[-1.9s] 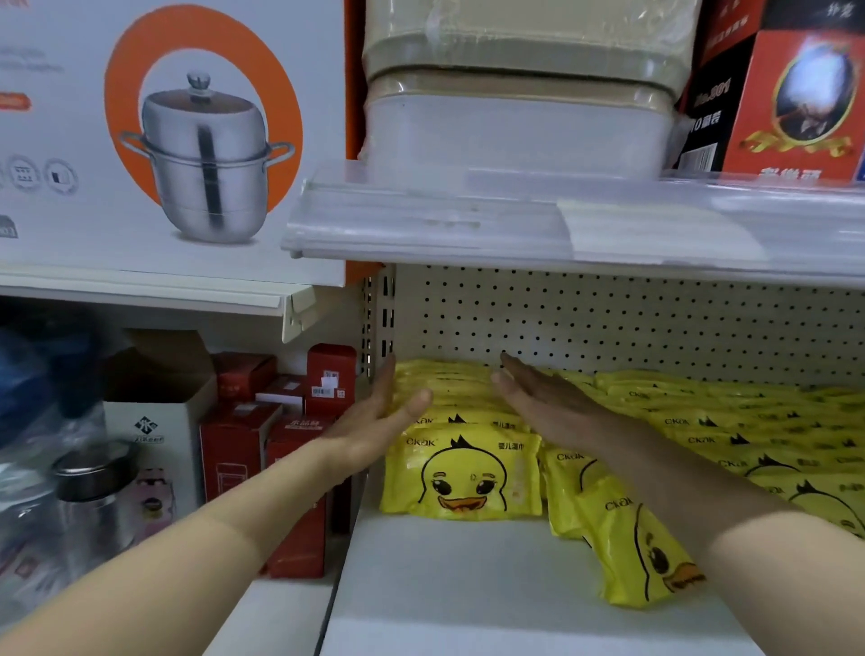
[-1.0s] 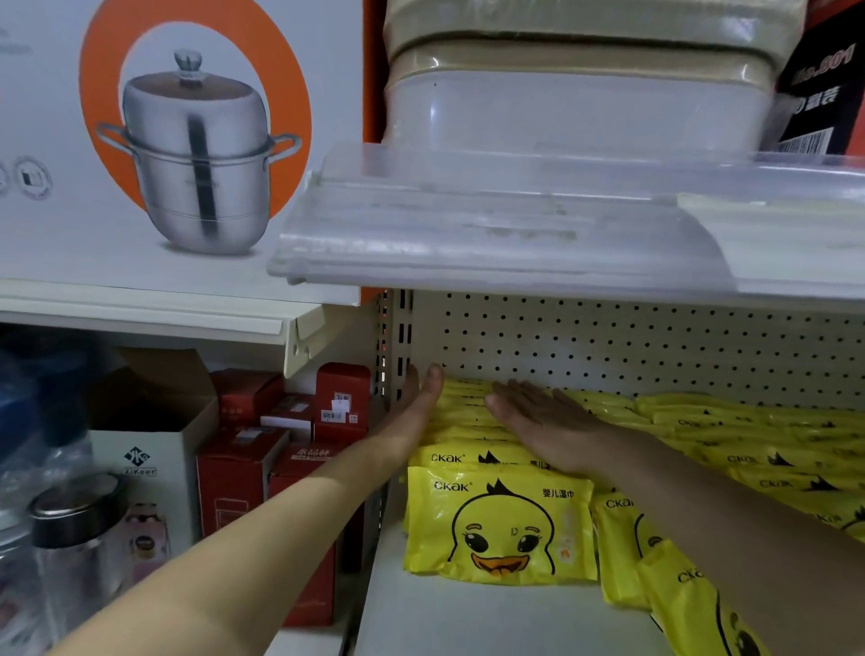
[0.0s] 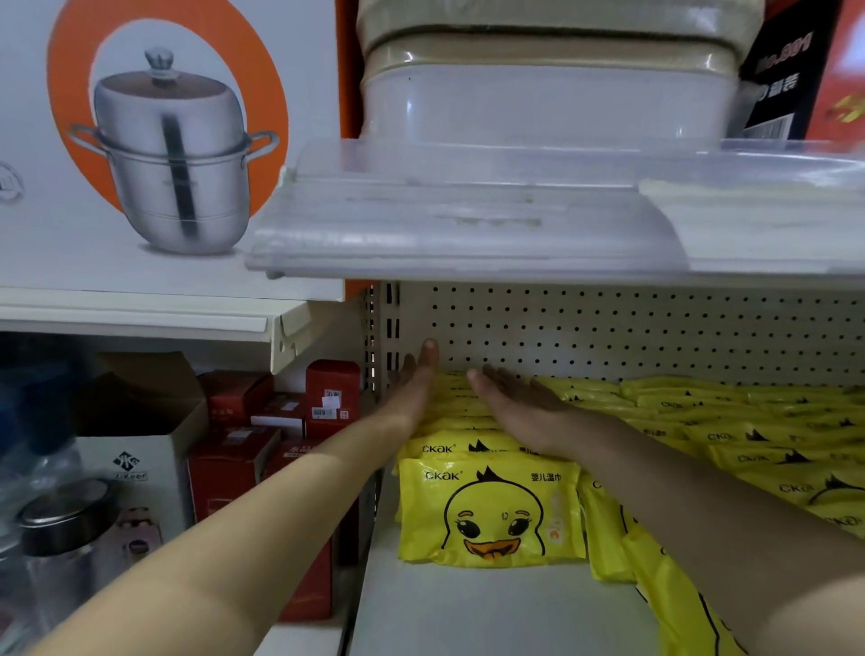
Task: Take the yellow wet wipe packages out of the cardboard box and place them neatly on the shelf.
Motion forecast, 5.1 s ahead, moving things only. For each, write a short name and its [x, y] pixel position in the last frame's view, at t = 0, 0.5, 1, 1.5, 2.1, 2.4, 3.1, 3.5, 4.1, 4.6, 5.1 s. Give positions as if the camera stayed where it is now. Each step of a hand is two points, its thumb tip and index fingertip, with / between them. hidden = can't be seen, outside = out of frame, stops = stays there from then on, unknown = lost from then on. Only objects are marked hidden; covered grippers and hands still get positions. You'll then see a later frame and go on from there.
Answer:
yellow duck wet wipe pack: [683, 602] [683, 602] [720, 572] [692, 543] [647, 507] [635, 496] [642, 493] [645, 490] [655, 493] [651, 491] [641, 483]
left hand: [436, 337]/[415, 350] [564, 378]/[490, 350] [739, 637]/[651, 427] [682, 608]/[634, 417] [644, 557]/[601, 391] [625, 542]/[595, 384] [613, 535]/[598, 379] [585, 527]/[596, 380] [583, 530]/[594, 381] [592, 528]/[587, 374] [580, 517]/[577, 378]
right hand: [473, 370]/[472, 357] [688, 427]/[656, 379] [747, 626]/[687, 435] [716, 595]/[656, 420] [676, 552]/[618, 394] [659, 536]/[611, 386] [673, 541]/[614, 384] [673, 524]/[615, 379] [690, 521]/[624, 384] [653, 532]/[609, 380] [640, 521]/[600, 378]

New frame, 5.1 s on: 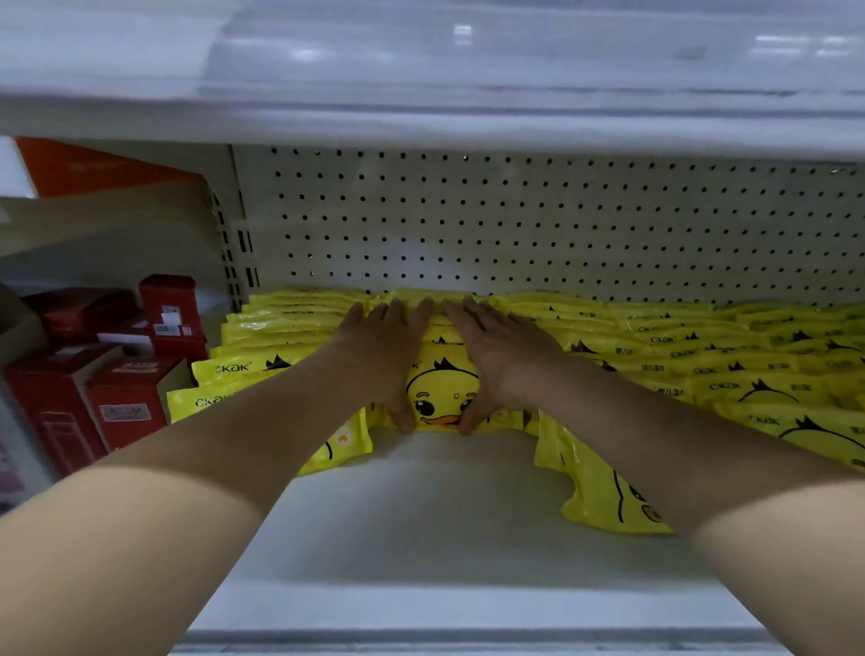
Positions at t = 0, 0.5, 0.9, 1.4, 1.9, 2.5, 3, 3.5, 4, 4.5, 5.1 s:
yellow duck wet wipe pack: [250, 410] [250, 410] [250, 410] [263, 421] [266, 411] [272, 407] [254, 413] [266, 410] [260, 413] [261, 419] [273, 417]
left hand: [406, 427]/[427, 294] [400, 431]/[427, 279] [225, 493]/[249, 308] [258, 470]/[276, 303] [252, 462]/[290, 309] [254, 448]/[292, 306] [238, 468]/[245, 296] [225, 450]/[235, 299] [264, 422]/[249, 299] [245, 389]/[245, 365] [256, 380]/[248, 365]
right hand: [459, 431]/[446, 295] [443, 443]/[449, 292] [289, 467]/[296, 294] [281, 466]/[304, 308] [275, 452]/[302, 303] [279, 444]/[301, 303] [280, 458]/[302, 298] [326, 443]/[311, 312] [272, 403]/[302, 312] [293, 393]/[306, 358] [300, 382]/[312, 369]

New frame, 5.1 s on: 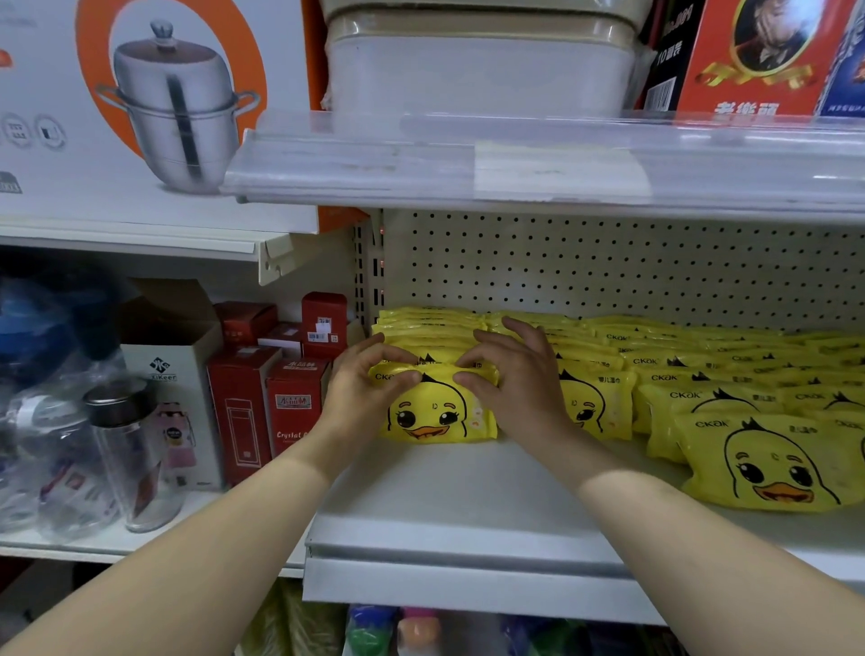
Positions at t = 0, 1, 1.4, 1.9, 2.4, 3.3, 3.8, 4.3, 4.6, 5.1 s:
yellow duck wet wipe pack: [766, 463] [766, 463] [766, 463] [766, 463] [777, 454] [702, 409] [688, 396] [696, 409] stops
left hand: [421, 375]/[416, 362] [431, 435]/[410, 332] [424, 431]/[409, 322] [577, 417]/[548, 293] [749, 492]/[710, 351] [675, 445]/[653, 322] [666, 433]/[647, 319] [651, 442]/[661, 325] [658, 443]/[661, 325] [674, 441]/[658, 324]
right hand: [455, 377]/[462, 368] [438, 435]/[447, 336] [437, 410]/[455, 332] [631, 376]/[634, 303] [785, 501]/[742, 371] [710, 444]/[686, 327] [699, 433]/[674, 322] [729, 438]/[680, 327] [720, 438]/[681, 327] [701, 438]/[675, 327]

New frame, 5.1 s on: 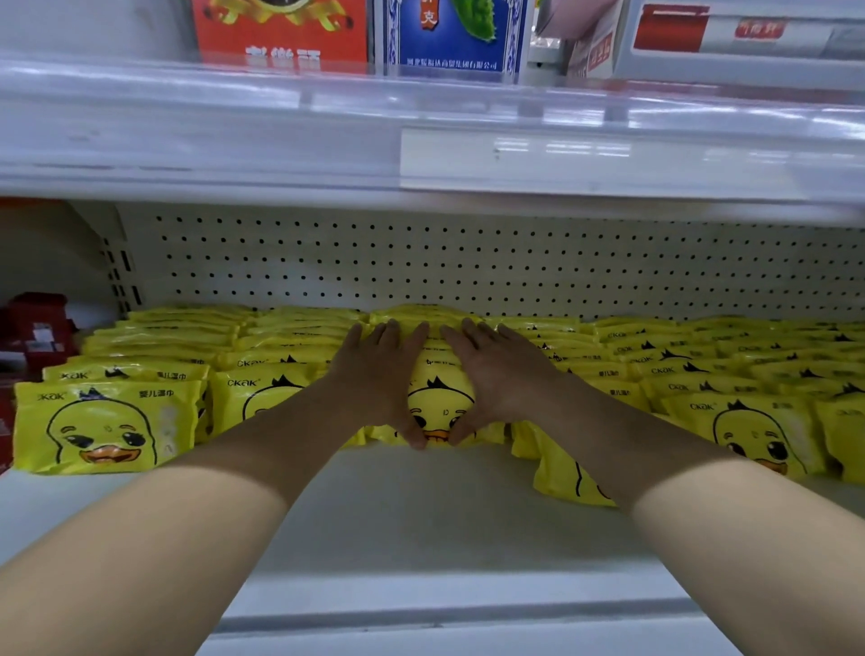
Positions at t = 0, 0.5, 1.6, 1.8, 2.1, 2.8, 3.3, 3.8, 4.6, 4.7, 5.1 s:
left hand: [422, 446]/[425, 318] [421, 440]/[426, 319] [434, 411]/[415, 315] [424, 409]/[403, 308] [351, 423]/[317, 305] [375, 584]/[314, 484] [516, 469]/[443, 381] [470, 472]/[394, 388] [400, 404]/[364, 339] [436, 410]/[401, 324] [466, 432]/[442, 325]
right hand: [448, 441]/[443, 320] [451, 445]/[444, 320] [443, 337]/[448, 321] [451, 329]/[454, 311] [484, 338]/[481, 316] [588, 440]/[571, 398] [642, 430]/[608, 378] [634, 454]/[602, 383] [491, 417]/[481, 335] [490, 431]/[480, 330] [491, 447]/[463, 327]

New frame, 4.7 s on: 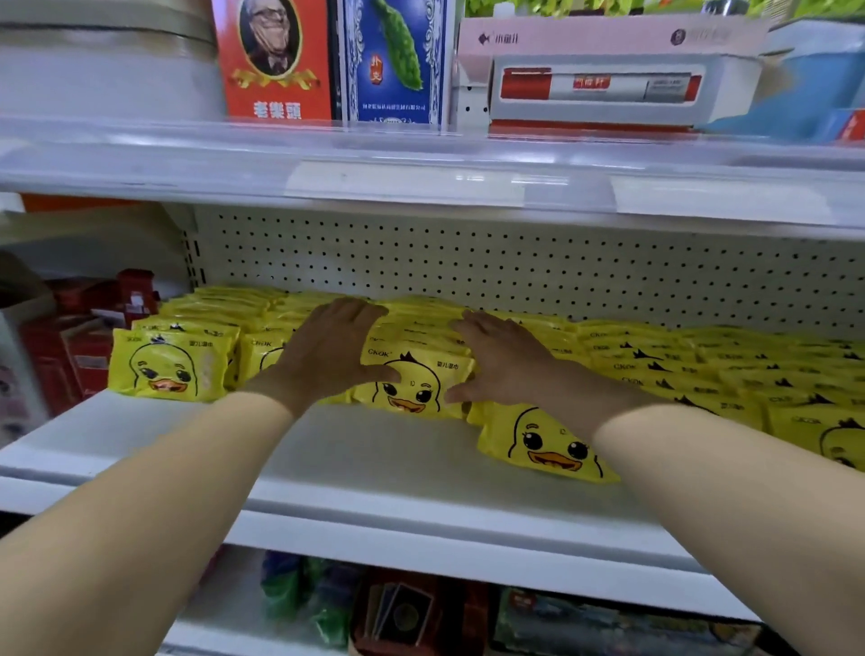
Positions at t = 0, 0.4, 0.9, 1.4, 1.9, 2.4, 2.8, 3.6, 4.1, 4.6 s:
yellow duck wet wipe pack: [411, 383] [416, 382] [416, 380] [401, 367] stops
yellow duck wet wipe pack: [550, 440] [550, 440] [550, 440] [548, 436] [535, 410] [534, 395] [532, 382] stops
left hand: [402, 376]/[385, 306] [432, 401]/[424, 312] [430, 398]/[420, 314] [537, 452]/[534, 347] [525, 442]/[520, 323] [525, 423]/[521, 315] [516, 407]/[518, 308] [489, 413]/[518, 309] [513, 413]/[522, 309] [510, 413]/[523, 306]
right hand: [444, 398]/[452, 317] [452, 416]/[441, 314] [444, 395]/[450, 305] [564, 452]/[563, 344] [550, 448]/[552, 337] [549, 432]/[550, 317] [545, 415]/[544, 313] [568, 418]/[552, 316] [545, 414]/[542, 313] [546, 416]/[540, 314]

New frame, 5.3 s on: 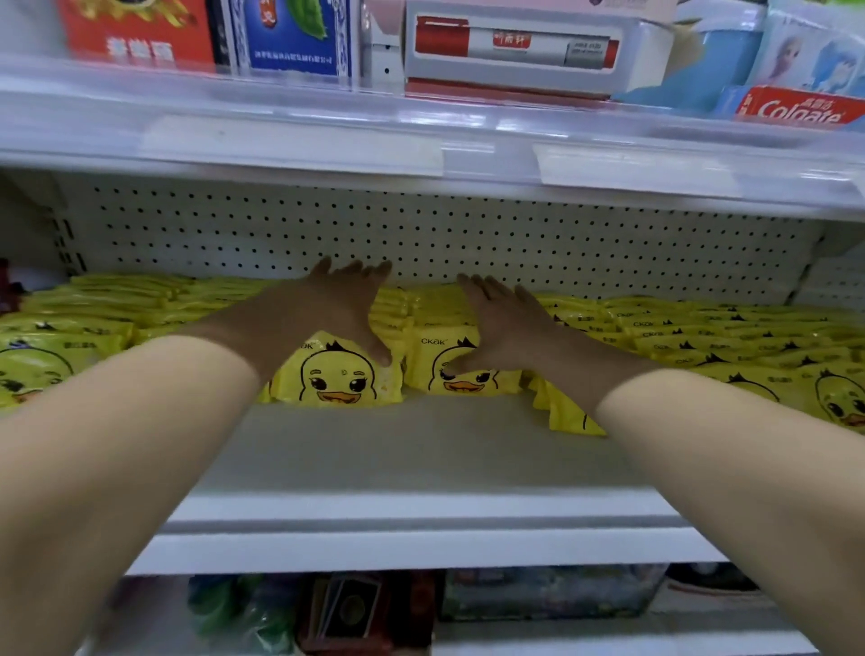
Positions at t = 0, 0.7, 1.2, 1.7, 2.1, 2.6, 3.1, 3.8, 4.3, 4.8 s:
yellow duck wet wipe pack: [581, 408] [581, 408] [581, 408] [647, 403] [637, 385] [595, 355] [600, 358] [591, 358] [581, 350] [585, 343]
left hand: [386, 367]/[384, 258] [308, 402]/[316, 290] [341, 404]/[329, 287] [589, 425]/[556, 310] [586, 414]/[568, 304] [559, 384]/[542, 289] [554, 388]/[553, 282] [552, 391]/[555, 282] [549, 385]/[549, 286] [706, 414]/[667, 298]
right hand: [441, 374]/[456, 272] [334, 396]/[345, 294] [370, 379]/[384, 279] [643, 420]/[629, 321] [622, 418]/[596, 316] [590, 386]/[578, 291] [602, 393]/[584, 292] [585, 391]/[578, 290] [581, 383]/[572, 288] [742, 379]/[725, 283]

